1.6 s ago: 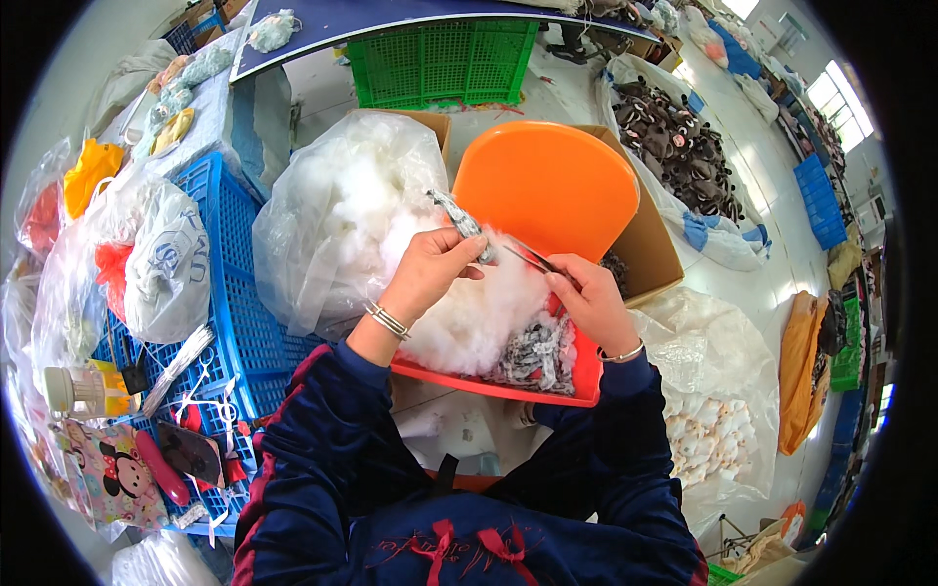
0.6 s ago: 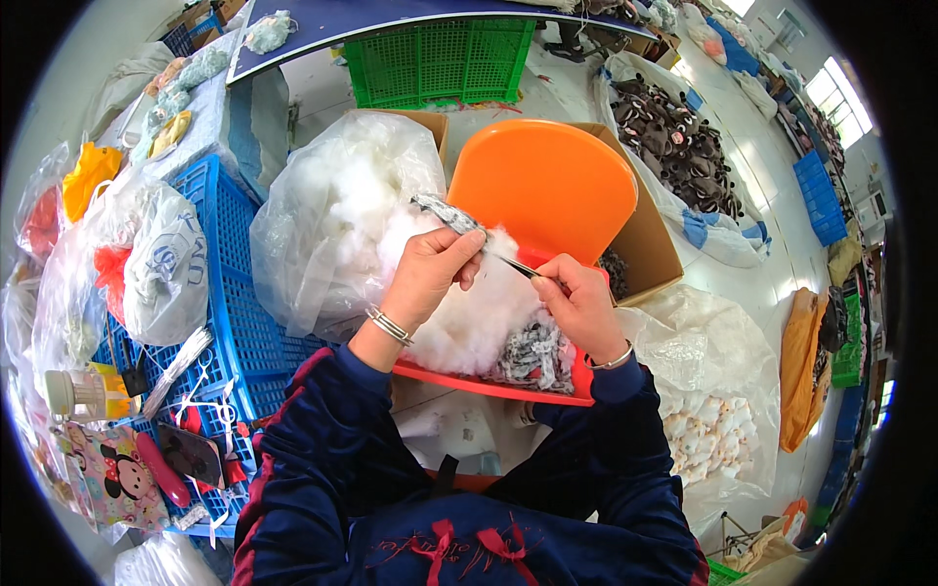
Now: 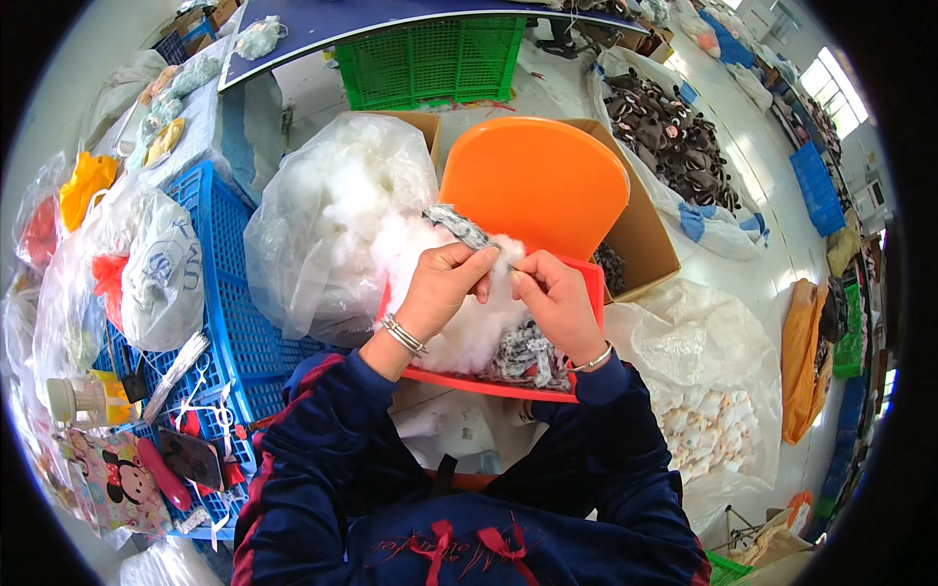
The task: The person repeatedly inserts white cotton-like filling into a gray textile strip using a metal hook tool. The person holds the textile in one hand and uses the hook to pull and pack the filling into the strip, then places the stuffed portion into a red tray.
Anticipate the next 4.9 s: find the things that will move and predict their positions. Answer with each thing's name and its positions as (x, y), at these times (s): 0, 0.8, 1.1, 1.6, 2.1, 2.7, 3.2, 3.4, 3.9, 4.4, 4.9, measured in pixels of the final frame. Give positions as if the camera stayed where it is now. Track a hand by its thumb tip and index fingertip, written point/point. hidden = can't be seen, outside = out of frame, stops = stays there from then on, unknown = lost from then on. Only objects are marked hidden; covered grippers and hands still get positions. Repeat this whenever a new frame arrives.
metal tweezers: (516, 270) (522, 269) (524, 270) (529, 275) (535, 261) (542, 242) (636, 210) (611, 211) (588, 206) (708, 213) (564, 303)
gray spotted fabric strip: (460, 227) (453, 228) (463, 237) (488, 253) (480, 250) (513, 277) (567, 265) (550, 260) (560, 251) (674, 211) hidden
clump of white cotton filling: (463, 311) (463, 310) (467, 308) (467, 308) (461, 308) (443, 279) stops
left hand: (491, 251)/(483, 280) (483, 245)/(485, 270) (474, 235)/(478, 255) (478, 245)/(480, 250) (484, 249)/(485, 258) (520, 285)/(523, 304) (520, 308)/(525, 301) (536, 295)/(545, 291) (530, 288)/(527, 311) (516, 317)/(500, 327) (503, 338)/(484, 343)
right hand: (516, 279)/(519, 280) (522, 278)/(529, 273) (523, 279)/(530, 276) (522, 284)/(532, 283) (510, 288)/(520, 292) (523, 263)/(520, 269) (600, 218)/(597, 227) (577, 225)/(572, 231) (567, 233)/(566, 243) (684, 213)/(680, 226) (577, 308)/(581, 302)

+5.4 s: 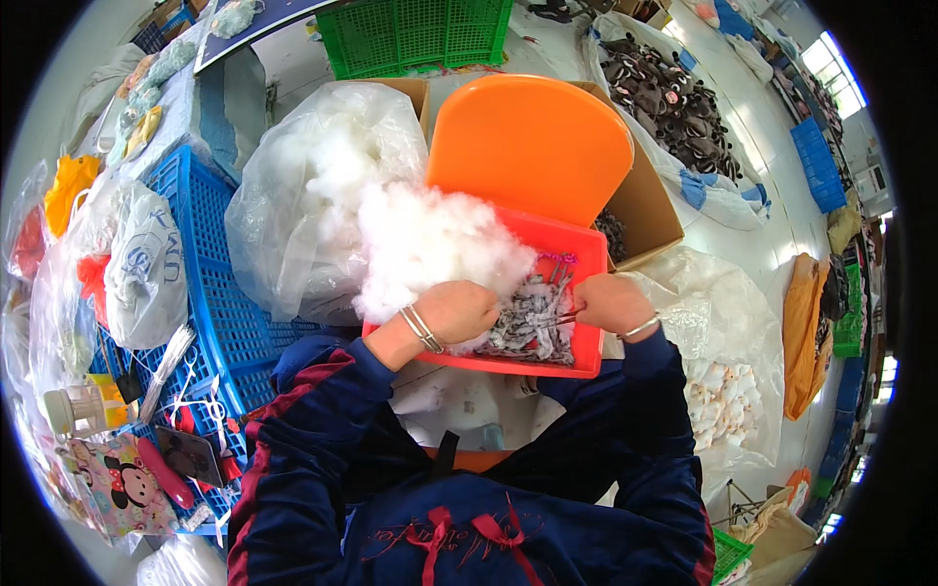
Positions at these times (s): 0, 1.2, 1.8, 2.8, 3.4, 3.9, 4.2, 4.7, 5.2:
metal tweezers: (564, 315) (558, 219) (558, 206) (505, 229) (502, 231) (509, 233) (511, 234) (508, 244) (502, 238)
gray spotted fabric strip: hidden (535, 269) (518, 245) (432, 173) (436, 175) (427, 174) (419, 177) (451, 187) (431, 189)
left hand: (494, 311)/(477, 315) (530, 283)/(529, 258) (501, 255)/(512, 258) (459, 201)/(468, 211) (462, 202)/(468, 218) (465, 211)/(472, 212) (463, 212)/(468, 221) (476, 227)/(475, 243) (467, 211)/(482, 227)
right hand: (583, 310)/(587, 304) (541, 251)/(541, 257) (535, 238)/(531, 239) (524, 251)/(527, 244) (525, 250)/(528, 246) (530, 250)/(534, 248) (533, 251)/(537, 249) (525, 258)/(531, 256) (520, 254)/(526, 253)

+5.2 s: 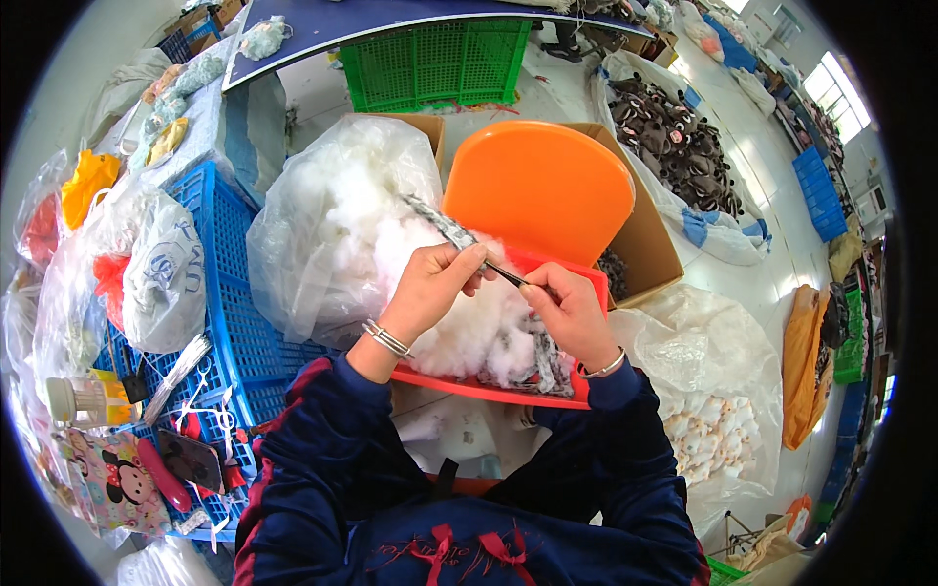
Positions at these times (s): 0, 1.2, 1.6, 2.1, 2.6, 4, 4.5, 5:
metal tweezers: (510, 275) (499, 276) (499, 274) (543, 269) (546, 296) (536, 278) (535, 282) (537, 264)
gray spotted fabric strip: (447, 227) (461, 218) (456, 226) (413, 208) (462, 232) (448, 223) (470, 245) (438, 228)
left hand: (480, 249)/(492, 264) (483, 245)/(497, 262) (482, 248)/(474, 275) (444, 218)/(454, 227) (484, 260)/(486, 271) (475, 245)/(479, 254) (499, 266)/(498, 284) (473, 242)/(479, 251)
right hand: (526, 291)/(531, 290) (505, 286)/(505, 293) (505, 288)/(509, 291) (540, 301)/(545, 289) (542, 329)/(537, 320) (545, 287)/(551, 287) (532, 290)/(535, 288) (552, 280)/(557, 276)

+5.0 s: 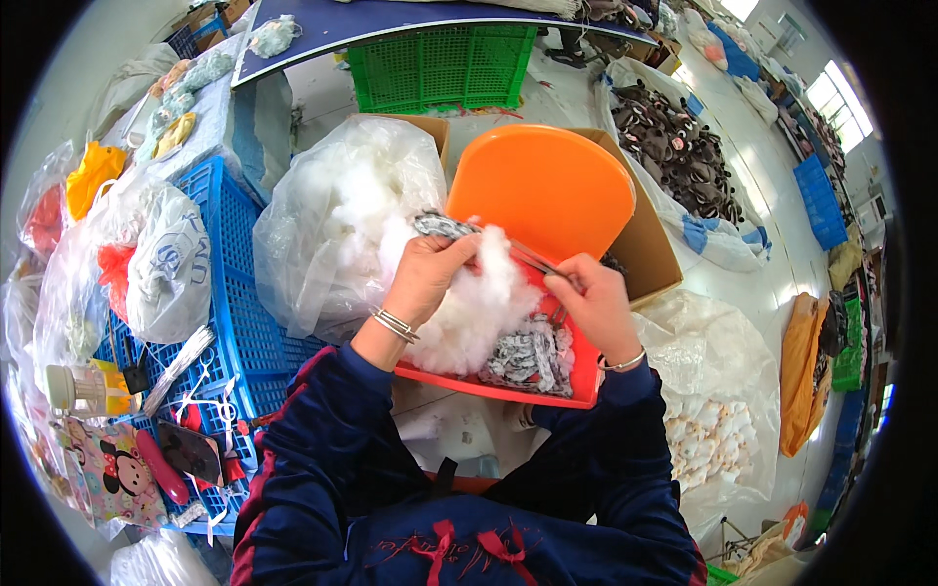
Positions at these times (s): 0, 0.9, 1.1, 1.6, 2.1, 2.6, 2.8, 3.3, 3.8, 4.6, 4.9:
metal tweezers: (539, 264) hidden hidden hidden hidden (567, 236) (537, 257) (618, 221) (624, 227) (592, 300) (558, 341)
gray spotted fabric strip: (444, 227) (478, 250) (476, 248) (493, 255) (492, 258) (501, 266) (520, 283) (556, 275) (564, 275) hidden hidden
clump of white cotton filling: (469, 305) (463, 308) (468, 311) (466, 311) (453, 300) (456, 284) stops
left hand: (478, 242)/(483, 250) (502, 265)/(502, 285) (503, 252)/(505, 265) (498, 257)/(502, 258) (510, 271)/(510, 282) (509, 276)/(516, 285) (525, 297)/(527, 309) (525, 315)/(535, 313) (534, 302)/(533, 324) (505, 356)/(491, 353) (503, 355)/(489, 350)
right hand: (554, 280)/(558, 276) (540, 295)/(537, 283) (544, 295)/(539, 282) (539, 295)/(536, 285) (525, 296)/(521, 285) (543, 273)/(542, 267) (525, 280)/(519, 277) (592, 243)/(590, 249) (603, 243)/(600, 249) (610, 306)/(612, 307) (570, 346)/(574, 342)

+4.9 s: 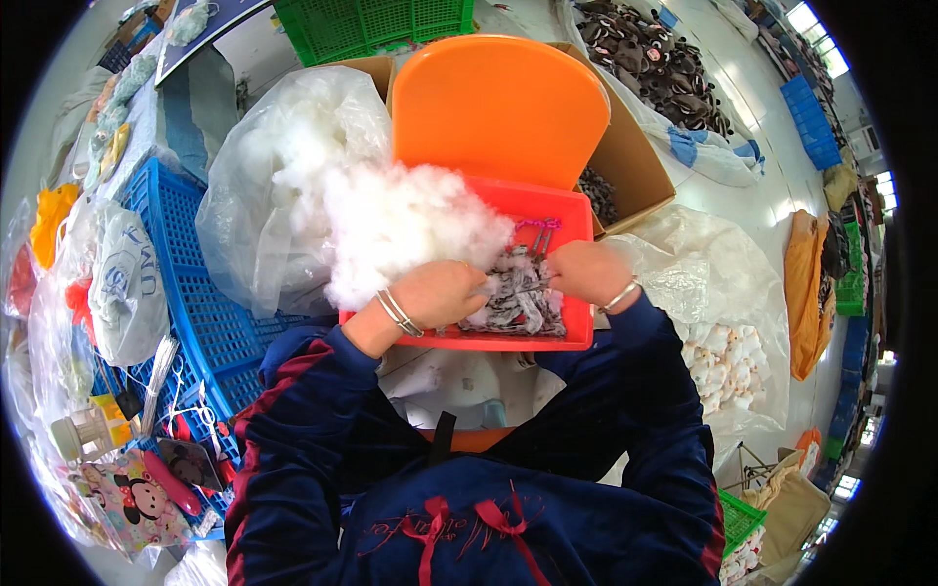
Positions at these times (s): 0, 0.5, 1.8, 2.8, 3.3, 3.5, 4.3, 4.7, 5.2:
metal tweezers: (542, 274) (539, 270) hidden (500, 190) (475, 208) (476, 203) (485, 201) (504, 197) (484, 197)
gray spotted fabric strip: hidden hidden (500, 221) (450, 169) (414, 162) (412, 158) (401, 158) (420, 162) (411, 158)
left hand: (480, 299)/(464, 295) (477, 300)/(465, 300) (489, 240)/(498, 251) (459, 208)/(464, 216) (429, 187)/(434, 194) (426, 187)/(433, 189) (433, 200)/(439, 201) (451, 192)/(445, 214) (436, 166)/(443, 191)
right hand: (556, 279)/(561, 274) (561, 271)/(563, 264) (530, 203)/(522, 193) (478, 213)/(476, 216) (495, 220)/(500, 218) (495, 218)/(501, 217) (509, 212)/(514, 210) (520, 208)/(523, 210) (474, 211)/(476, 213)

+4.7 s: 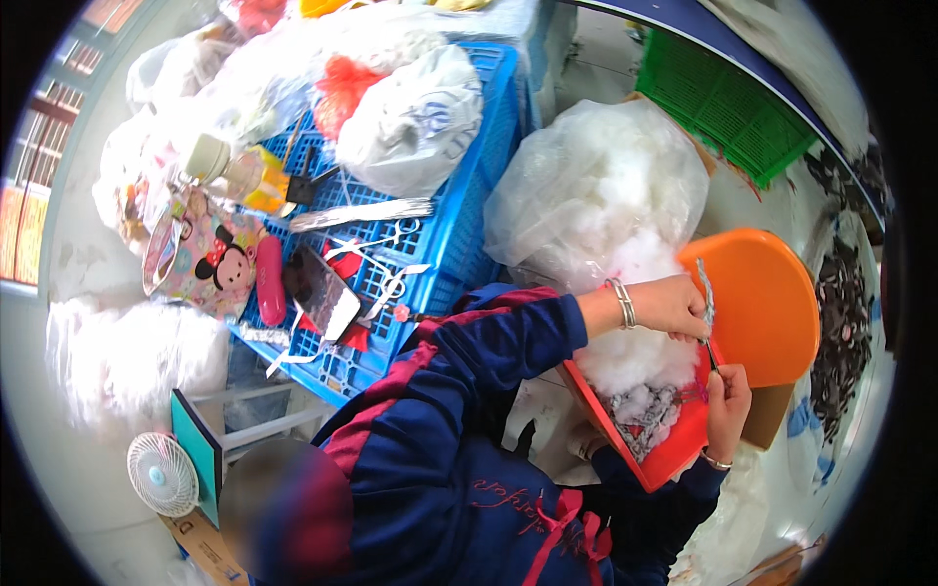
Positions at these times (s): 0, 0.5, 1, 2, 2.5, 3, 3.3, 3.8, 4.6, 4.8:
metal tweezers: (714, 359) (708, 349) (702, 338) (715, 347) (694, 400) (693, 394) (713, 380) (709, 378) (718, 376) (721, 368)
gray spotted fabric strip: (706, 293) (704, 284) (715, 296) (720, 285) (700, 249) (703, 287) (703, 305) (702, 303) (699, 289) (698, 288)
clump of white cotton filling: (639, 334) (639, 334) (639, 334) (639, 334) (639, 334) (639, 334) (656, 342) stops
left hand: (704, 333)/(686, 338) (713, 308)/(698, 323) (712, 303)/(711, 320) (719, 330)/(713, 337) (713, 289)/(704, 300) (705, 314)/(694, 330) (705, 332)/(687, 351) (704, 340)/(683, 352) (708, 316)/(696, 332) (710, 316)/(697, 332)
right hand: (715, 375)/(715, 378) (695, 350)/(694, 351) (699, 357)/(698, 362) (710, 356)/(708, 361) (694, 410)/(698, 408) (698, 410)/(700, 411) (714, 398)/(714, 399) (711, 392)/(711, 394) (717, 396)/(727, 389) (717, 389)/(727, 385)

